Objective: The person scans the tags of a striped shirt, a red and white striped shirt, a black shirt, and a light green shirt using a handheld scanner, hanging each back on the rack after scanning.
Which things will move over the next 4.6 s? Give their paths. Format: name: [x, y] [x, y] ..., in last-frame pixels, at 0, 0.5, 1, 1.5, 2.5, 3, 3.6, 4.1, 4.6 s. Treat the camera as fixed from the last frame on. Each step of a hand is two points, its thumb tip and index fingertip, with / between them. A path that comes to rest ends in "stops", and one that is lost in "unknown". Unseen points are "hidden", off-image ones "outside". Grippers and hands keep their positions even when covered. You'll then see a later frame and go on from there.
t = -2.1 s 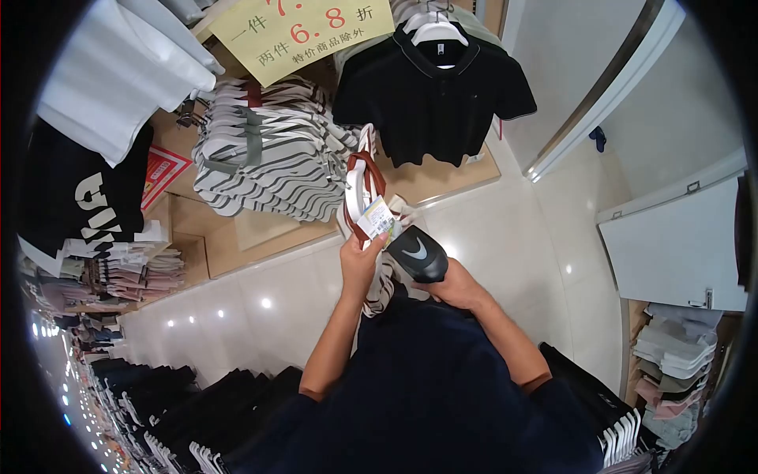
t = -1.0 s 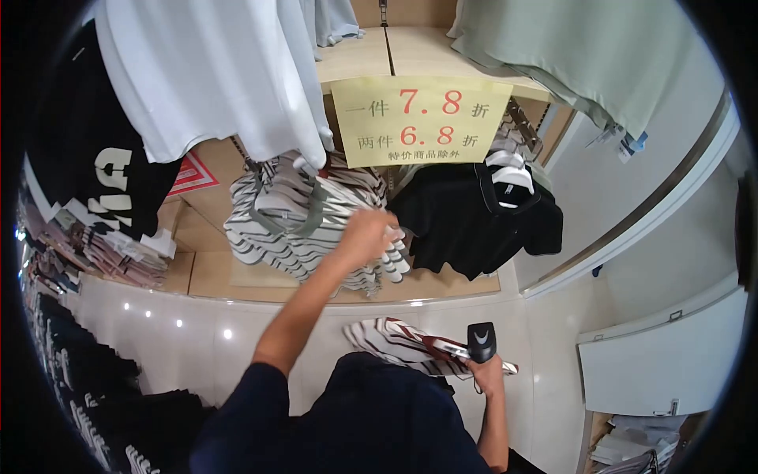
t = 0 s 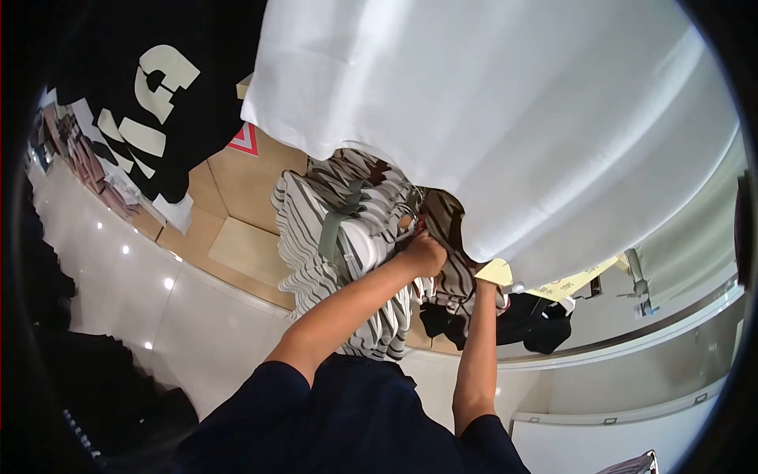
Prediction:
black handheld barcode scanner: hidden hidden hidden [446, 408] [451, 471] outside [492, 448] [522, 436] [549, 409]
red and white striped shirt on hanger: [452, 255] [432, 232] [437, 221] hidden hidden hidden hidden hidden hidden
bunch of green-striped shirts: [349, 255] [360, 253] [370, 256] [384, 269] [444, 301] stops
black polo shirt on hanger: [521, 322] [521, 322] [521, 322] [521, 322] [521, 322] [521, 322] [545, 330] [578, 347] [586, 360]
left hand: [433, 264]/[437, 257] [444, 308]/[444, 302] [378, 285]/[366, 261] [392, 218]/[388, 201] [307, 445]/[308, 442] [436, 387]/[434, 391] [561, 315]/[560, 299] [598, 351]/[590, 338] [634, 386]/[616, 375]
right hand: [476, 249]/[487, 245] [443, 201]/[450, 194] [462, 237]/[469, 228] [435, 415]/[439, 413] outside outside [484, 451]/[485, 450] [514, 440]/[513, 445] [559, 403]/[551, 398]

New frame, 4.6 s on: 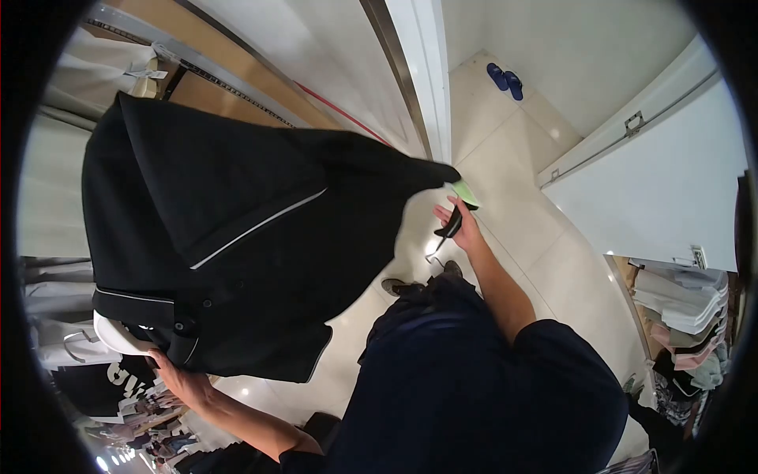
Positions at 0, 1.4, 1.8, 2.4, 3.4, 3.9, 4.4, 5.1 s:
black handheld barcode scanner: [455, 219] [228, 288] [247, 296] [301, 304] [390, 254] [386, 240] [278, 203] [206, 187]
black polo shirt on hanger: [243, 237] [276, 333] [263, 351] [264, 311] [234, 292] [228, 238] [223, 238] [217, 246]
left hand: [145, 352]/[157, 330] [236, 331]/[250, 310] [232, 315]/[236, 306] [237, 296]/[238, 286] [178, 259]/[179, 276] [178, 242]/[182, 247] stops
right hand: [461, 199]/[447, 199] [230, 314]/[231, 300] [253, 323]/[249, 301] [308, 331]/[309, 313] [392, 275]/[402, 272] [383, 260]/[394, 256] [282, 216]/[279, 198] [216, 201]/[213, 185]

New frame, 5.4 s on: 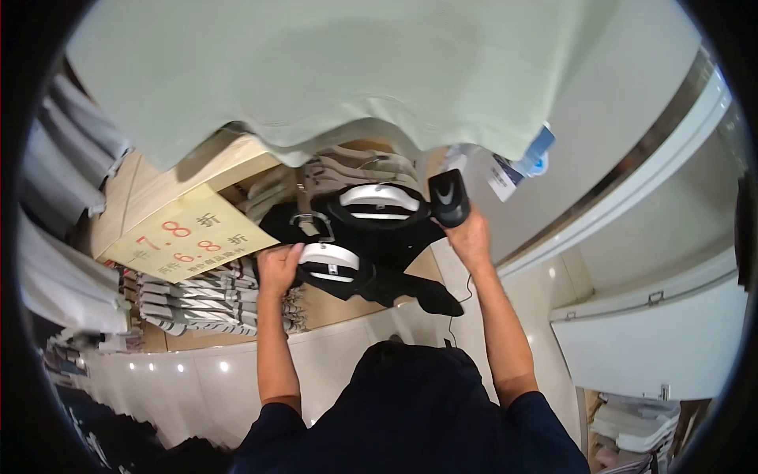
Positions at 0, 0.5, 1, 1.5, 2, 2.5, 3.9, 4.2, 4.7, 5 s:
black handheld barcode scanner: [449, 198] [596, 280] [645, 304] [576, 343] [564, 313] [579, 335] [533, 313] [528, 289] [446, 192] [371, 202]
black polo shirt on hanger: [361, 280] [400, 268] [388, 285] [388, 285] [388, 285] [388, 285] [388, 285] [351, 284] [319, 294] [320, 299]
black polo shirt on hanger: [385, 228] [512, 282] [549, 313] [494, 294] [442, 274] [465, 361] [467, 349] [513, 309] [415, 244] [352, 234]
left hand: [297, 244]/[290, 259] [431, 256]/[412, 233] [571, 333]/[563, 311] [539, 389]/[513, 356] [435, 472]/[397, 433] [511, 371]/[496, 364] [499, 350]/[486, 329] [413, 268]/[413, 255] [399, 308]/[400, 306] [402, 302]/[402, 301]
right hand: [439, 218]/[454, 203] [597, 292]/[604, 281] [638, 314]/[645, 306] [571, 345]/[568, 341] [561, 316]/[554, 313] [567, 360]/[568, 338] [523, 339]/[527, 321] [520, 309]/[535, 294] [426, 226]/[443, 208] [362, 229]/[374, 217]

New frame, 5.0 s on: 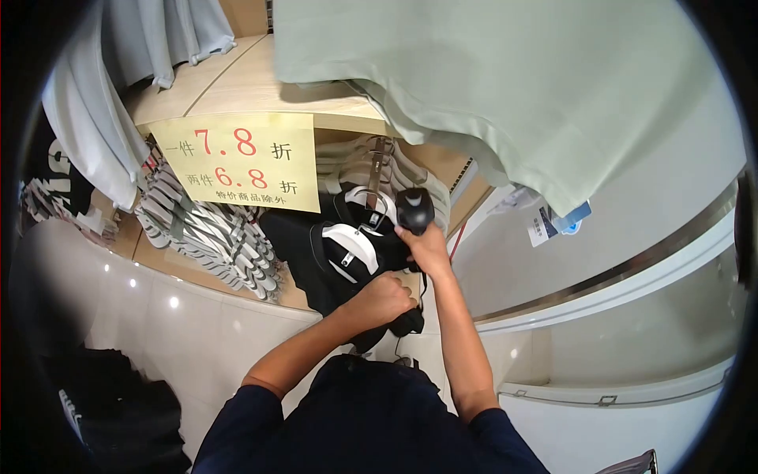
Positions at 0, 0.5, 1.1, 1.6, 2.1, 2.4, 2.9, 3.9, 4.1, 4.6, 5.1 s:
black handheld barcode scanner: [415, 210] [419, 214] [486, 239] [583, 354] [547, 396] [515, 376] [511, 352] [485, 344] [501, 335] [562, 348] [548, 348]
black polo shirt on hanger: [332, 273] [339, 264] [347, 256] [373, 281] stops
black polo shirt on hanger: [379, 231] [394, 251] stops
light green polo shirt on hanger: [403, 215] [400, 201] [436, 224] [535, 339] [558, 345] [553, 328] [509, 306] [475, 308] [484, 313] [488, 341] [504, 393]
left hand: [405, 306]/[404, 306] [403, 303]/[399, 306] [399, 301]/[413, 295] [524, 337]/[524, 318] [581, 339]/[560, 317] [592, 352]/[564, 314] [586, 403]/[541, 352] [564, 451]/[499, 425] [542, 440]/[469, 396] [451, 345]/[426, 333] [521, 386]/[515, 371]
right hand: [398, 229]/[410, 224] [423, 236]/[433, 212] [488, 253]/[493, 242] [587, 360]/[593, 352] [544, 394]/[540, 393] [520, 372]/[506, 368] [520, 348]/[505, 342] [480, 343]/[475, 343] [499, 338]/[492, 338] [548, 353]/[547, 354] [535, 370]/[541, 352]

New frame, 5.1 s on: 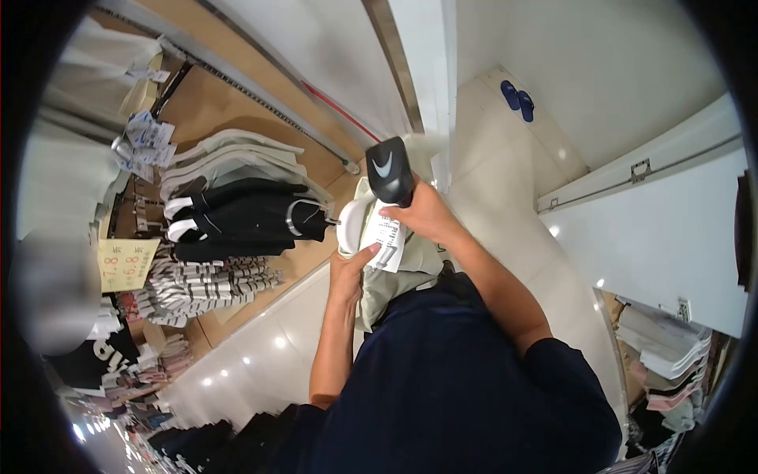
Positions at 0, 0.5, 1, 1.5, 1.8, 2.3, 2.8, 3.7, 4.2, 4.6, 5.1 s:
black handheld barcode scanner: [390, 172] [392, 224] [416, 198] [368, 187] [336, 161] [195, 155] [186, 175] [196, 168] [241, 138] [381, 203] [564, 219]
black polo shirt on hanger: [231, 246] [231, 246] [231, 246] [231, 246] [225, 235] [211, 247] [220, 249] [219, 236] [224, 235] [242, 234] [242, 234]
black polo shirt on hanger: [243, 207] [243, 207] [243, 207] [243, 207] [251, 192] [218, 210] [223, 206] [224, 207] [230, 207] [250, 201] [250, 201]
light green polo shirt on hanger: [397, 255] [351, 200] [353, 244] [364, 244] [370, 200] [244, 170] [218, 177] [243, 179] stops
light green T-shirt on hanger: hidden hidden hidden hidden hidden hidden hidden [189, 162] [219, 157] [304, 203] [425, 224]
left hand: [375, 245]/[369, 227] [352, 240]/[346, 234] [323, 261]/[314, 253] [298, 234]/[287, 221] [215, 200]/[210, 190] [221, 219]/[219, 211] [220, 219]/[219, 213] [227, 232]/[223, 224] [225, 230]/[222, 219] [277, 216]/[267, 188] [357, 242]/[356, 239]
right hand: [382, 213]/[389, 182] [395, 254]/[401, 258] [401, 228]/[404, 224] [362, 221]/[368, 203] [334, 185]/[341, 166] [196, 178]/[199, 157] [189, 192]/[194, 178] [205, 173]/[200, 159] [246, 151]/[242, 133] [393, 213]/[387, 202] [535, 231]/[541, 227]

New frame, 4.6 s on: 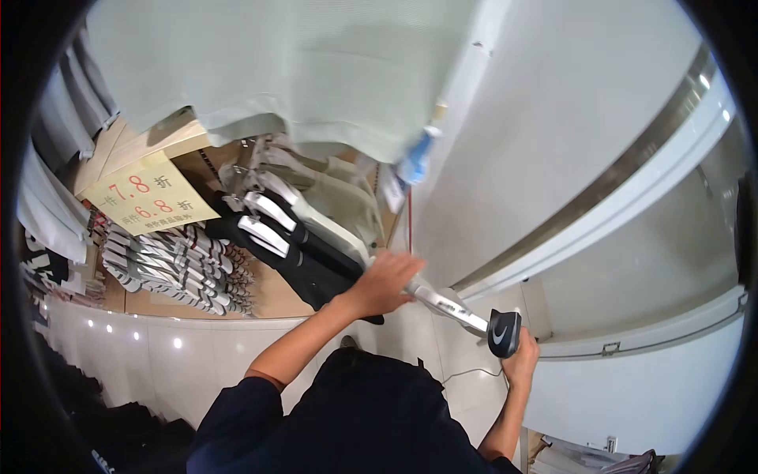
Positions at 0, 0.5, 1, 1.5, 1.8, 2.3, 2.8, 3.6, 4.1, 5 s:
black handheld barcode scanner: [503, 333] [576, 370] [522, 370] [498, 357] [506, 355] [540, 361] [524, 353] [486, 371] [545, 365] [478, 399]
light green T-shirt on hanger: [444, 305] [509, 353] [492, 339] [451, 306] [469, 339] [468, 355] [444, 325] [498, 358] [475, 387] [475, 353]
left hand: [410, 301]/[419, 273] [470, 353]/[459, 348] [453, 373]/[422, 342] [387, 433]/[313, 352] [380, 426]/[317, 362] [369, 372]/[354, 352] [419, 362]/[404, 349] [467, 377]/[460, 362] [448, 377]/[444, 365] [446, 372]/[443, 357]
right hand: [508, 342]/[513, 335] [559, 374]/[561, 372] [517, 367]/[512, 368] [506, 350]/[488, 351] [499, 355]/[497, 353] [529, 362]/[530, 360] [510, 357]/[512, 356] [472, 387]/[479, 367] [519, 386]/[522, 376] [472, 420]/[475, 416]

